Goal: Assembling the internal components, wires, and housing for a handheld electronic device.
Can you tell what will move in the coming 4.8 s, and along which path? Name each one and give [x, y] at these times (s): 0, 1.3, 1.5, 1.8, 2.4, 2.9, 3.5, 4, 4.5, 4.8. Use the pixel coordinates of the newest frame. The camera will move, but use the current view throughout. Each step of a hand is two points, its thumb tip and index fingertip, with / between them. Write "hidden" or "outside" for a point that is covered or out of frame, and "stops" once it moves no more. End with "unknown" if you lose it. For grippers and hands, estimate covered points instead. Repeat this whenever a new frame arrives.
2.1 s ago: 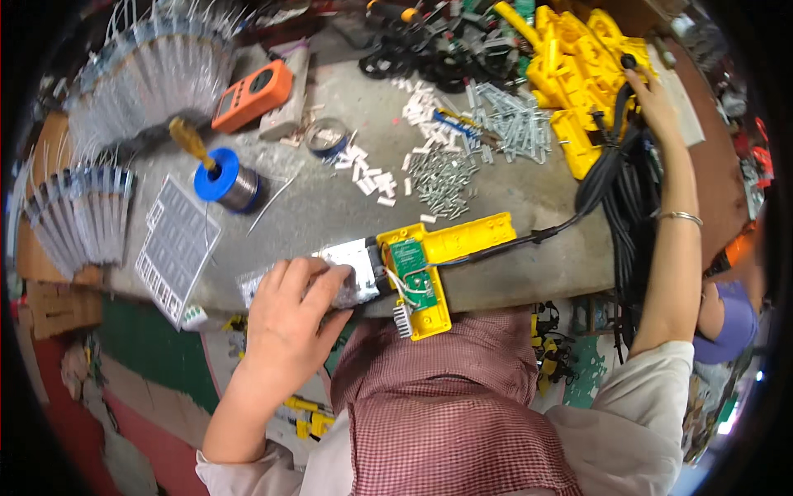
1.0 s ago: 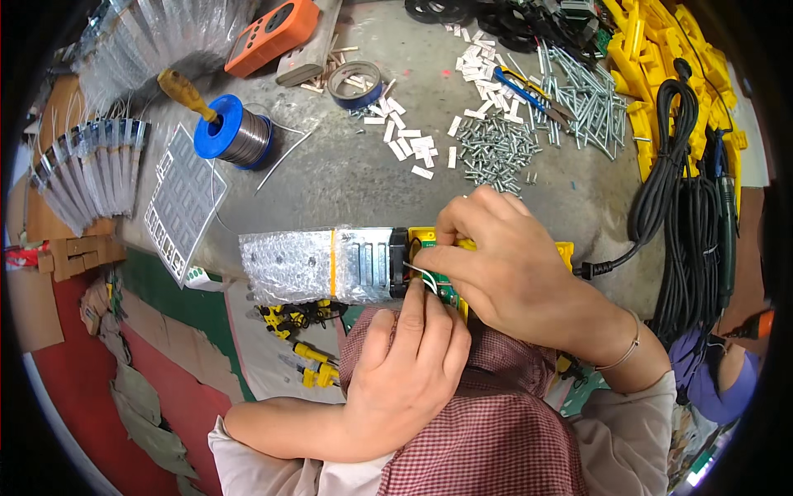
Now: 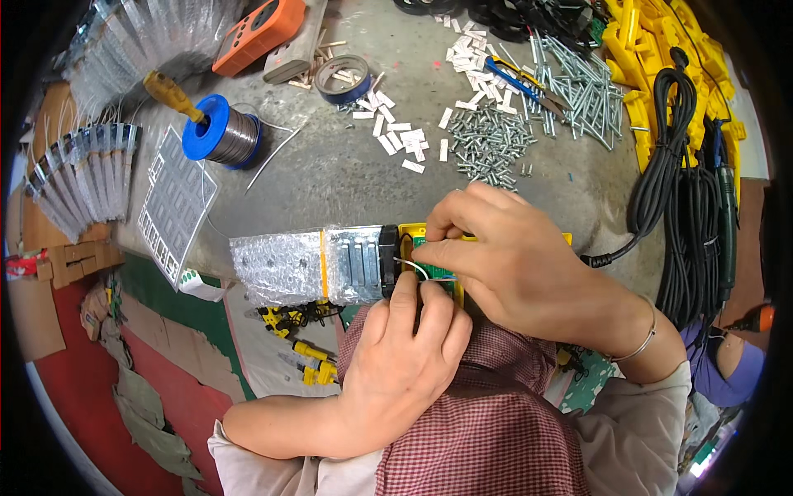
yellow device body with bubble-wrapped metal plate: [390, 260] [386, 257] [381, 256] [378, 257] [378, 255] [378, 260] [376, 263] [391, 254] [404, 253] [418, 251]
yellow plastic housing cover: hidden hidden hidden hidden hidden hidden [724, 101] [701, 244] [662, 261] [513, 245]
left hand: [438, 337]/[445, 302] [436, 310]/[442, 276] [427, 302]/[460, 255] [429, 305]/[485, 249] [432, 308]/[495, 250] [433, 311]/[494, 256] [440, 306]/[494, 251] [453, 297]/[511, 243] [459, 296]/[503, 246] [441, 335]/[447, 296]
right hand: [454, 274]/[439, 262] [613, 284]/[611, 260] [586, 270]/[588, 244] [567, 271]/[570, 247] [563, 270]/[559, 251] [705, 131]/[691, 101] [731, 148]/[724, 108] [641, 200]/[622, 169] [576, 225]/[585, 208] [509, 244]/[517, 202]

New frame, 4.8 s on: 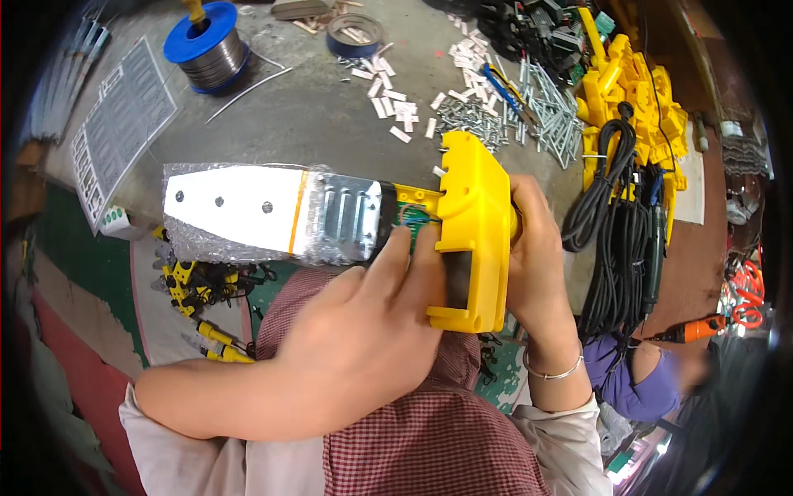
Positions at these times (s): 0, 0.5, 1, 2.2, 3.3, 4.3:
yellow device body with bubble-wrapped metal plate: [385, 221] [385, 222] [391, 195] [388, 201] [372, 233] [373, 223]
yellow plastic housing cover: [477, 229] [437, 253] [435, 224] [435, 239] [421, 242] [421, 241]
left hand: [400, 311]/[412, 270] [365, 330]/[380, 275] [371, 297]/[390, 243] [327, 229]/[346, 136] [409, 191]/[416, 172] [427, 146]/[442, 137]
right hand: [472, 229]/[488, 190] [472, 256]/[466, 208] [397, 304]/[397, 287] [459, 250]/[480, 166] [471, 224]/[471, 213] [493, 154]/[494, 150]

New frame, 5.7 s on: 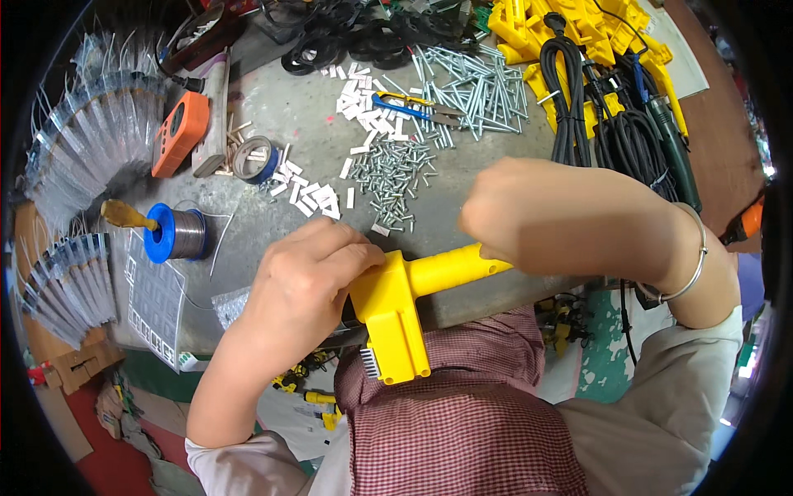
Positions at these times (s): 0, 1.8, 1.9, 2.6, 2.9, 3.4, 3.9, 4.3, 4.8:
yellow plastic housing cover: [394, 300] [389, 300] [389, 300] [389, 300] [389, 300] [411, 321] [394, 303] [393, 280] [395, 283]
dark green electric screwdriver: [673, 151] [673, 151] [673, 151] [673, 151] [673, 151] [673, 151] [673, 151] [704, 131] [629, 252]
long silver screw: hidden hidden [488, 128] [371, 217] [354, 242] hidden hidden hidden hidden
long silver screw: hidden hidden hidden hidden [454, 268] [442, 289] hidden hidden hidden
left hand: [351, 270]/[375, 255] [380, 378]/[372, 371] [368, 369]/[367, 366] [386, 262]/[390, 228] [369, 248]/[362, 200] [423, 288]/[459, 256] [406, 279]/[403, 259] [443, 280]/[448, 259] [458, 288]/[461, 245]
right hand: [506, 242]/[510, 228] [502, 162]/[506, 148] [500, 136]/[506, 125] [450, 214]/[458, 198] [454, 292]/[456, 278] [449, 295]/[454, 283] [654, 198]/[668, 174] [697, 173]/[701, 146] [706, 274]/[633, 159]

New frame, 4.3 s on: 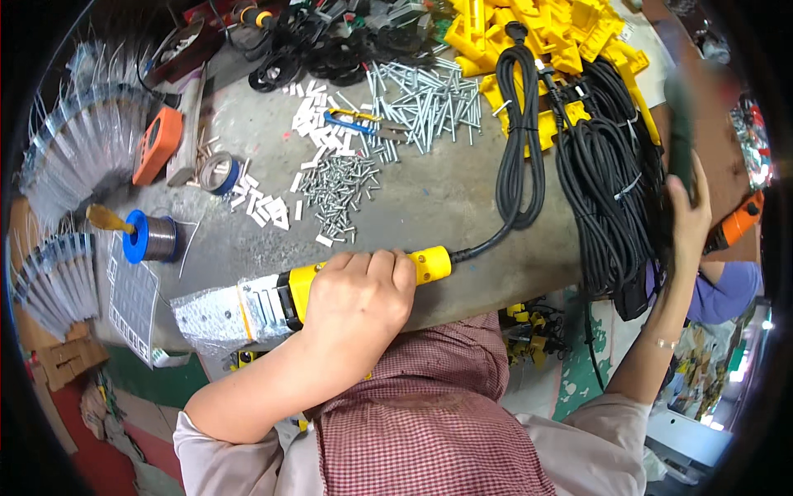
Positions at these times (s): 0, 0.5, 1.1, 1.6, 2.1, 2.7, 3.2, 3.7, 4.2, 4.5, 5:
yellow device body with bubble-wrapped metal plate: [289, 301] [303, 303] [309, 302] [315, 305] [333, 291] [331, 274] [309, 274] [307, 275] [329, 264] [325, 272] [312, 293]
yellow plastic housing cover: [341, 288] [342, 291] [340, 292] [340, 294] [354, 291] [348, 276] [334, 288] [330, 286] [356, 275] [348, 278] [336, 302]
dark green electric screwdriver: [680, 136] [549, 264] [528, 279] [501, 314] [300, 291] [374, 226] [367, 449] [330, 449] [392, 446] [377, 428] [549, 202]
left hand: [389, 290]/[391, 269] [403, 298]/[403, 256] [410, 297]/[400, 257] [413, 299]/[398, 268] [363, 359]/[378, 326] [369, 337]/[381, 306] [365, 326]/[380, 304] [373, 329]/[377, 308] [394, 333]/[384, 298] [382, 327]/[382, 304] [313, 332]/[281, 270]
right hand: [672, 181]/[678, 152] [627, 291]/[547, 163] [614, 396]/[579, 214] [517, 418]/[516, 276] outside/[248, 225] [335, 311]/[342, 170] outside/[330, 486] outside/[285, 469] outside/[370, 476] [381, 486]/[342, 460] [639, 168]/[585, 121]

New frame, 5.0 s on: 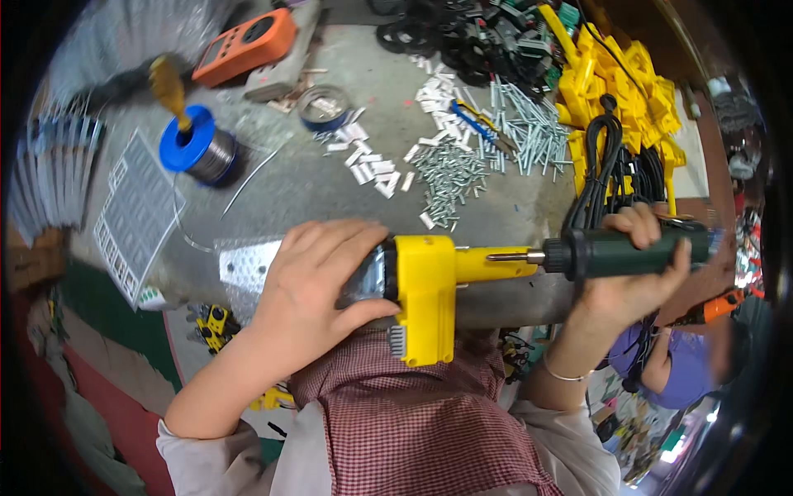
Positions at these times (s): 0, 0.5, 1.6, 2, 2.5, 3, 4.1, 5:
yellow device body with bubble-wrapped metal plate: [389, 269] [382, 287] [392, 291] [389, 281] [386, 280] [392, 283] [385, 287] [359, 278]
yellow plastic housing cover: [430, 285] [428, 294] [435, 291] [431, 295] [430, 296] [433, 295] [429, 297] [409, 296]
dark green electric screwdriver: [619, 252] [576, 252] [575, 254] [573, 248] [574, 286] [572, 290] [564, 295] [672, 231]
left hand: [389, 312]/[383, 236] [392, 330]/[383, 251] [393, 333]/[400, 250] [386, 330]/[392, 247] [388, 321]/[380, 245] [395, 327]/[384, 245] [396, 331]/[377, 252] [373, 314]/[368, 242]
right hand: [687, 250]/[667, 210] [634, 232]/[613, 211] [637, 223]/[612, 207] [640, 230]/[617, 208] [631, 270]/[613, 250] [629, 280]/[611, 261] [628, 278]/[608, 263] [673, 222]/[674, 210]

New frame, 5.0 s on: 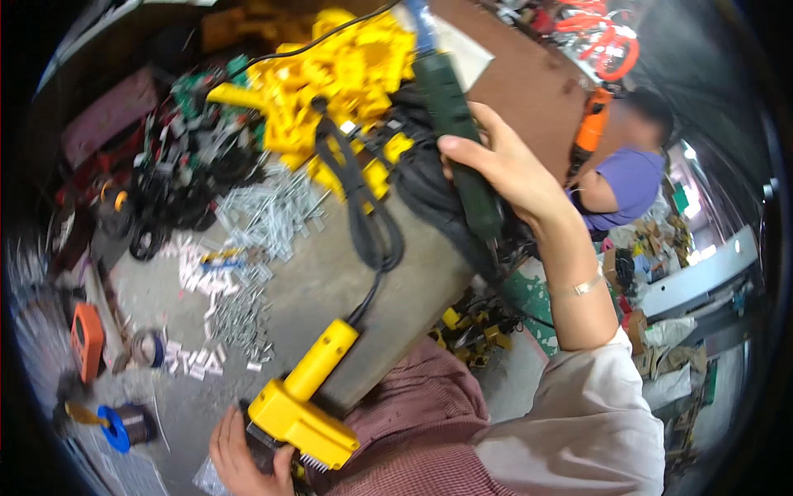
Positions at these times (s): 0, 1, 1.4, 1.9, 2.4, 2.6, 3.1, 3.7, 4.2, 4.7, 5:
yellow device body with bubble-wrapped metal plate: [256, 434] [267, 424] [256, 436] [255, 436] [256, 438] [254, 439] [270, 429] [275, 426] [269, 434] [273, 432] [278, 430]
dark green electric screwdriver: [458, 143] [433, 129] stops
orange pneumatic drill: hidden [482, 204] [394, 310] [388, 321] [386, 321] [383, 323] [410, 314] [410, 279] [361, 287] [369, 286] [383, 278]
left hand: [290, 443]/[237, 412] [304, 443]/[243, 412] [302, 446]/[239, 417] [299, 447]/[235, 417] [299, 449]/[233, 416] [296, 450]/[230, 419] [304, 444]/[247, 414] [311, 445]/[252, 415] [304, 447]/[249, 420] [308, 450]/[251, 422] [312, 447]/[252, 417]
right hand: [441, 143]/[446, 122] [498, 159]/[481, 154] [427, 256]/[397, 255] [426, 269]/[397, 265] [422, 271]/[395, 268] [416, 271]/[389, 270] [429, 268]/[409, 275] [427, 227]/[391, 232] [390, 228]/[356, 232] [380, 233]/[360, 245] [383, 224]/[366, 239]

